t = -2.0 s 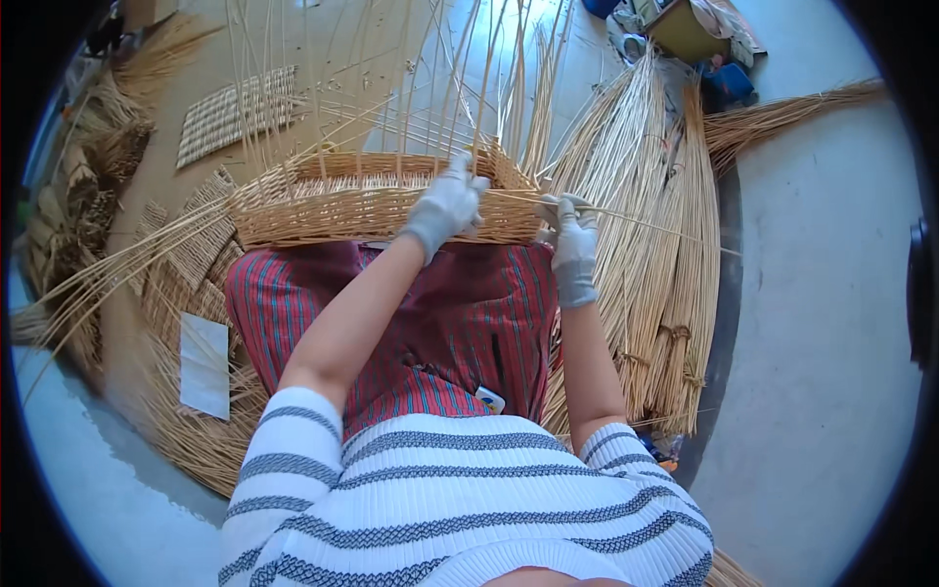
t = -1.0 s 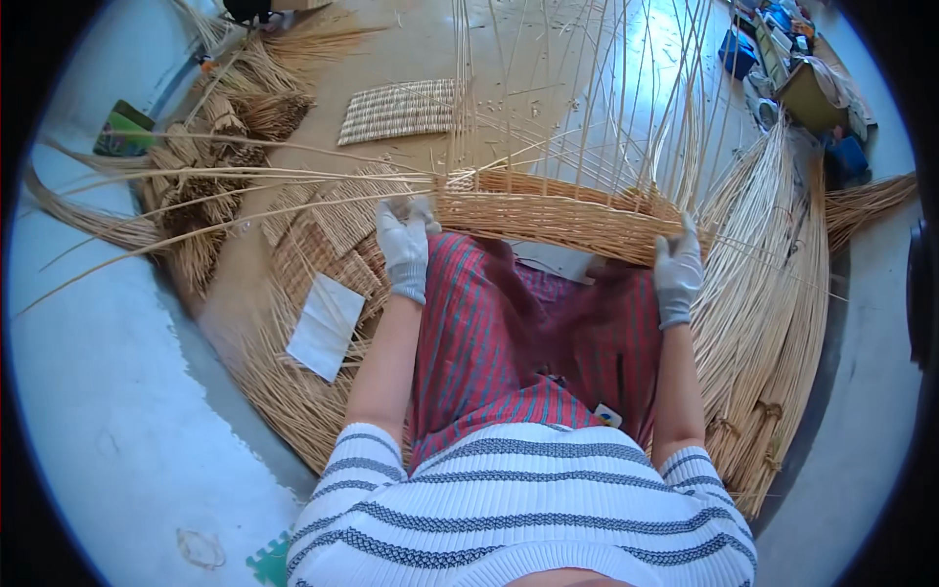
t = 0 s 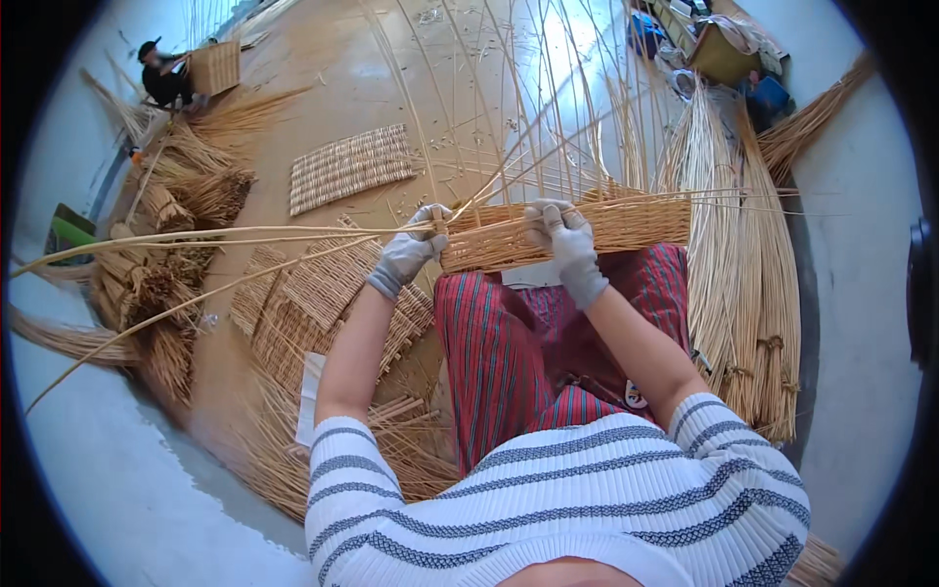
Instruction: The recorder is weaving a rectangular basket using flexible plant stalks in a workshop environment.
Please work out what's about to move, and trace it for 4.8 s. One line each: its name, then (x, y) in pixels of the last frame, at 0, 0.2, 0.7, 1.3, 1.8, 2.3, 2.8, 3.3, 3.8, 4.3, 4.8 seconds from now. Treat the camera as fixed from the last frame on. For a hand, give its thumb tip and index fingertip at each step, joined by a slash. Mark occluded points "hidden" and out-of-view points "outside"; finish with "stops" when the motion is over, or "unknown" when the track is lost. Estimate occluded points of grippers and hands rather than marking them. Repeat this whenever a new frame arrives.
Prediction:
long flexible plant stalk: hidden hidden hidden hidden hidden (357, 121) (282, 254) (453, 354) (480, 459) (526, 426) hidden
left hand: (450, 241)/(449, 217) (454, 234)/(446, 218) (448, 227)/(431, 215) (511, 207)/(500, 223) (534, 217)/(513, 181) (531, 182)/(531, 186) (430, 228)/(433, 231) (495, 250)/(489, 244) (514, 245)/(495, 221) (568, 272)/(556, 259) (520, 235)/(519, 209)
right hand: (542, 210)/(533, 210) (502, 179)/(499, 169) (561, 187)/(558, 183) (518, 148)/(514, 118) (606, 186)/(591, 191) (529, 174)/(522, 165) (507, 224)/(510, 215) (498, 214)/(514, 211) (533, 226)/(509, 210) (524, 212)/(513, 211) (553, 205)/(556, 200)

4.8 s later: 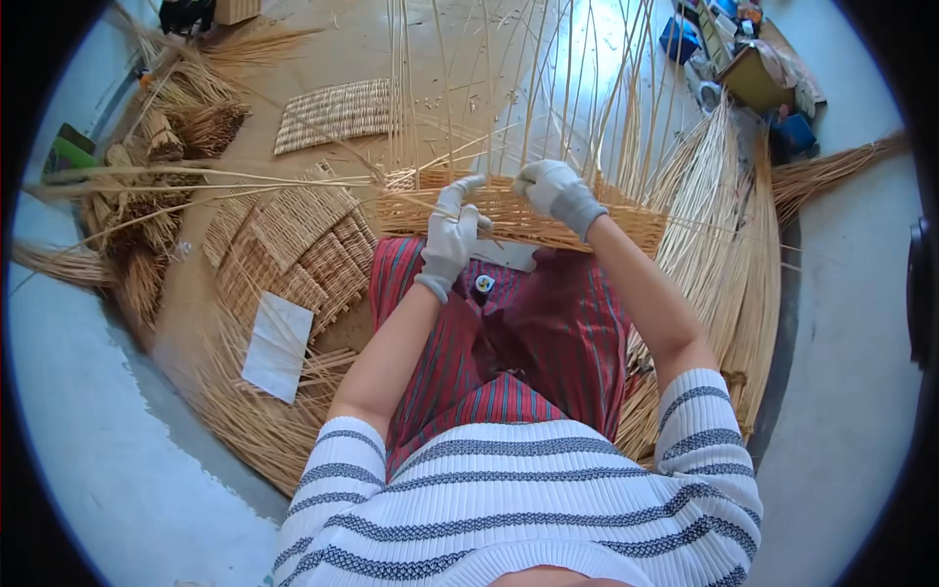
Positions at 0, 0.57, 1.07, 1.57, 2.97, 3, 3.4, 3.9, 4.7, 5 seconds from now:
rectangular woven basket: (521, 210) (509, 215) (510, 214) (497, 216) (525, 206) (516, 210) (522, 210) (517, 210) (524, 212) (536, 212)
left hand: (468, 210)/(474, 184) (471, 207)/(465, 171) (407, 221)/(404, 189) (326, 396)/(330, 394) (393, 228)/(384, 195) (389, 231)/(380, 198) (392, 228)/(379, 198) (402, 229)/(376, 196) (430, 190)/(422, 202) (409, 213)/(410, 212)
right hand: (513, 185)/(519, 181) (480, 184)/(479, 181) (470, 175)/(469, 165) (458, 219)/(457, 182) (413, 123)/(440, 132) (409, 125)/(437, 129) (389, 119)/(402, 104) (490, 168)/(479, 167) (430, 159)/(437, 126) (381, 161)/(376, 155)

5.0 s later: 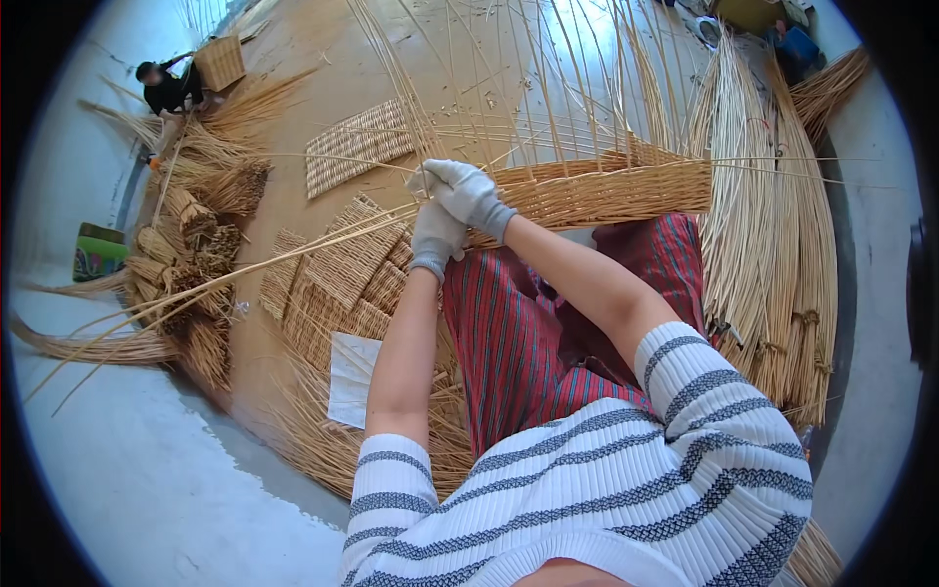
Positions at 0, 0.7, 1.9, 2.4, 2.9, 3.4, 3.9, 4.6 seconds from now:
rectangular woven basket: (584, 194) (566, 195) (517, 198) (563, 200) (569, 196) (558, 203) (586, 190) (564, 193)
left hand: (459, 226)/(459, 224) (468, 190)/(468, 204) (433, 229)/(417, 199) (446, 200)/(432, 195) (445, 202)/(434, 189) (488, 211)/(461, 174) (511, 202)/(510, 158) (498, 203)/(502, 167)
right hand: (417, 182)/(410, 177) (474, 137)/(475, 122) (424, 269)/(403, 260) (440, 125)/(425, 105) (474, 196)/(477, 191) (514, 209)/(513, 195) (513, 101)/(497, 66) (553, 134)/(555, 107)

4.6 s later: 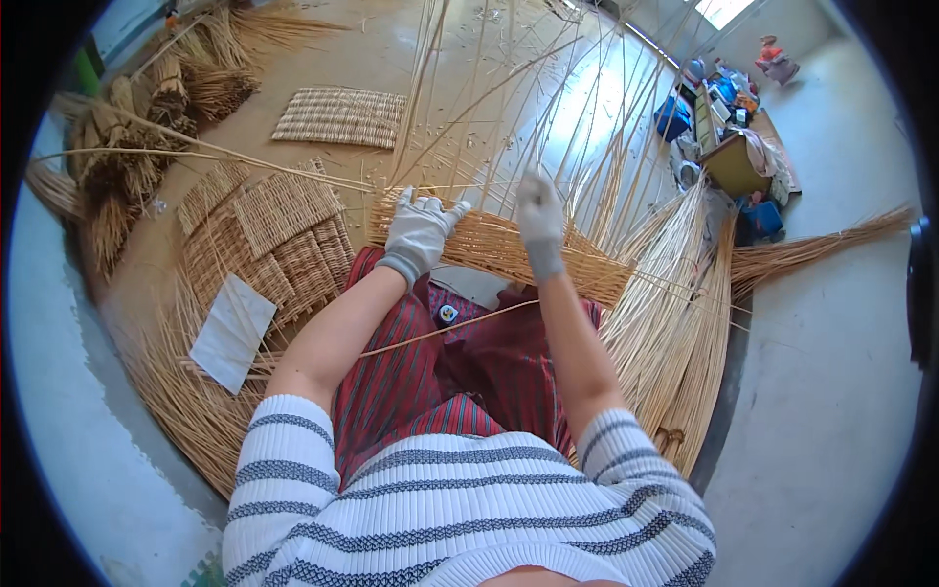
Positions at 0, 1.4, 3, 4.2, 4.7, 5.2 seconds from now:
left hand: (441, 226)/(460, 199) (407, 207)/(407, 206) (245, 301)/(254, 296) (382, 219)/(382, 198) (408, 208)/(382, 207) (406, 204)/(384, 206)
right hand: (516, 192)/(529, 172) (449, 223)/(466, 209) (482, 232)/(467, 207) (410, 232)/(409, 223) (447, 207)/(457, 201) (420, 221)/(423, 214)

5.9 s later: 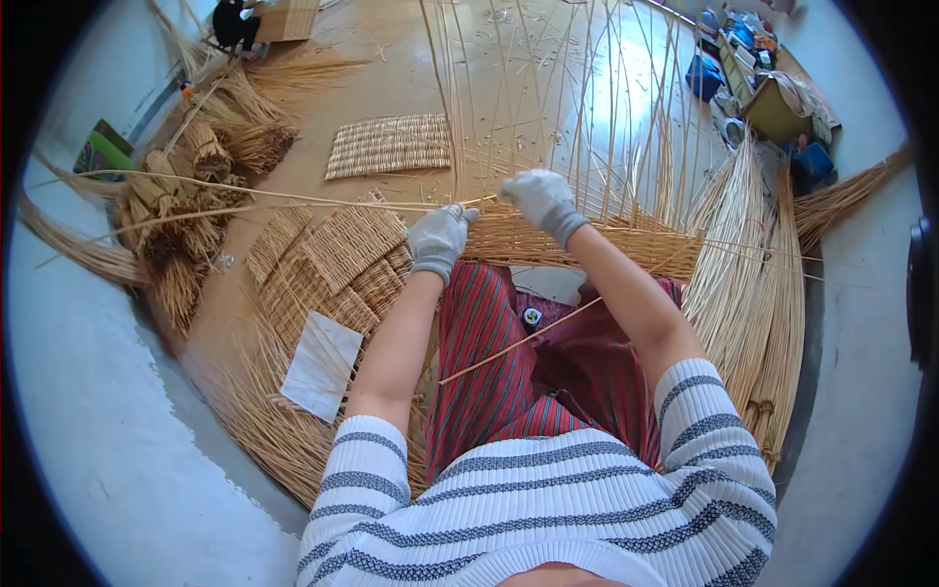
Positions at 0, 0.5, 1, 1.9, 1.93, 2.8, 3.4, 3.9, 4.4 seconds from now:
thin tan plant stalk: (543, 330) (543, 330) (525, 318) (249, 286) (256, 284) hidden hidden hidden hidden
left hand: (475, 213)/(457, 215) (468, 238)/(455, 211) (528, 304)/(530, 284) (428, 246)/(420, 223) (442, 234)/(434, 209) (472, 212)/(467, 199) (467, 203)/(459, 192) (523, 252)/(526, 202) (547, 221)/(538, 183)
right hand: (509, 194)/(510, 192) (523, 237)/(505, 205) (535, 322)/(523, 334) (402, 240)/(405, 225) (407, 244)/(407, 230) (502, 159)/(500, 134) (483, 199)/(496, 206) (543, 169)/(544, 137) (596, 198)/(595, 197)

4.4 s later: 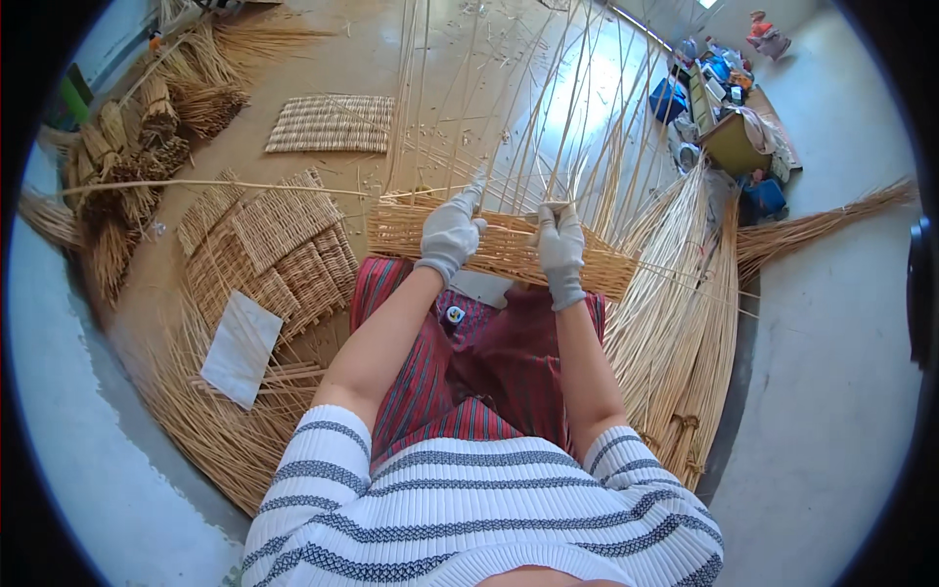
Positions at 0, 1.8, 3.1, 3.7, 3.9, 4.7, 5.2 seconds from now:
left hand: (481, 222)/(478, 181) (263, 348)/(277, 347) (405, 230)/(382, 203) (436, 204)/(423, 215) (433, 202)/(417, 212) (429, 185)/(416, 204) (424, 252)/(416, 210)
right hand: (536, 204)/(535, 203) (491, 209)/(478, 185) (488, 189)/(474, 185) (468, 200)/(480, 195) (464, 184)/(475, 170) (514, 193)/(499, 190) (401, 309)/(395, 315)

